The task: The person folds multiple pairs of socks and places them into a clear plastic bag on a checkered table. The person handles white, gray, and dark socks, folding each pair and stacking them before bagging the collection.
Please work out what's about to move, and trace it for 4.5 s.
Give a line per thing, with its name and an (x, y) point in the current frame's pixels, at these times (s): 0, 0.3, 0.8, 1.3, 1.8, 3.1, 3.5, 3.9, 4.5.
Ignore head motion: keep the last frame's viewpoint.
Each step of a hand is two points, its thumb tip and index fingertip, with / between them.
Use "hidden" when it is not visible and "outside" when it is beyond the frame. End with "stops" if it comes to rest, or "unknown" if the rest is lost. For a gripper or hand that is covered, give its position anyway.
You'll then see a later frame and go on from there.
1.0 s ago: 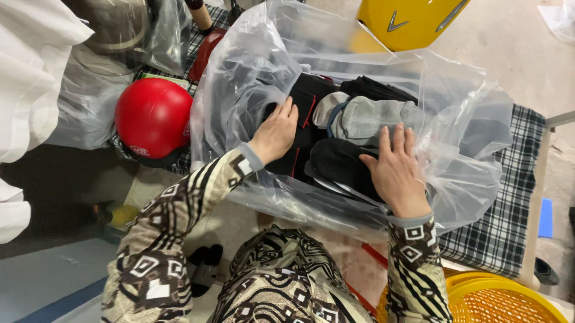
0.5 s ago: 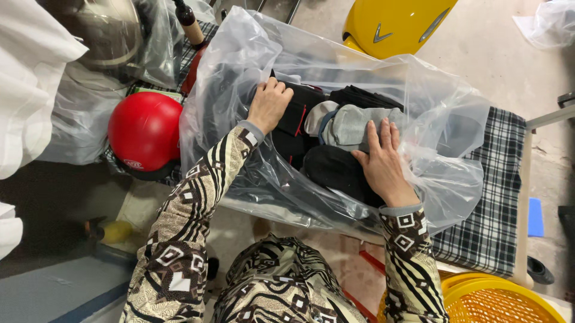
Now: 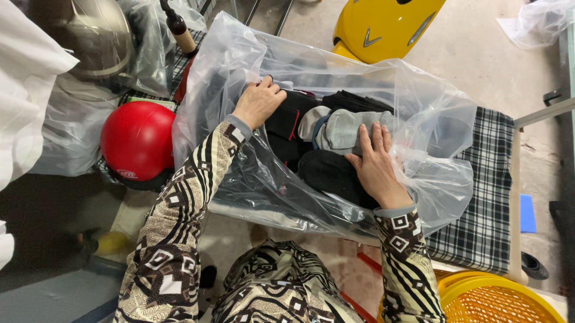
black folded garment with red trim: (287, 115) (288, 114) (291, 115) (284, 114) (284, 114) (284, 114) (284, 114) (286, 103) (279, 110)
left hand: (275, 100)/(277, 98) (285, 111)/(284, 105) (299, 127)/(294, 92) (373, 154)/(364, 119) (363, 147)/(349, 112) (360, 158)/(351, 124) (322, 135)/(315, 110) (272, 120)/(266, 95) (254, 132)/(249, 133)
right hand: (347, 156)/(364, 126) (346, 156)/(363, 126) (345, 155)/(365, 126) (352, 150)/(355, 128) (368, 141)/(399, 124) (365, 159)/(395, 137) (368, 157)/(398, 138) (287, 134)/(291, 107) (287, 149)/(292, 140)

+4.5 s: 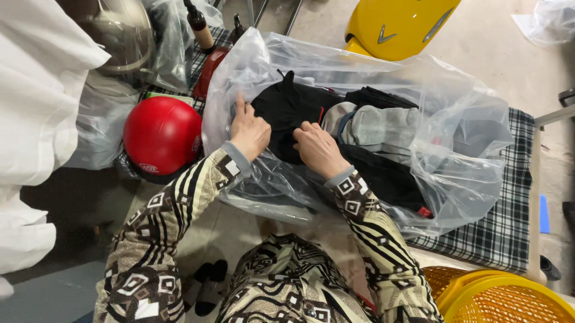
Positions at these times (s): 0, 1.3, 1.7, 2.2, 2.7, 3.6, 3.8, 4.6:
black folded garment with red trim: (287, 109) (309, 115) stops
left hand: (262, 131)/(256, 132) (315, 112)/(308, 89) (305, 118)/(292, 92) (304, 121)/(288, 90) (313, 121)/(295, 91) stops
right hand: (295, 150)/(300, 141) (382, 133)/(406, 114) (383, 133)/(406, 114) (382, 134)/(405, 114) (381, 135)/(404, 114) stops

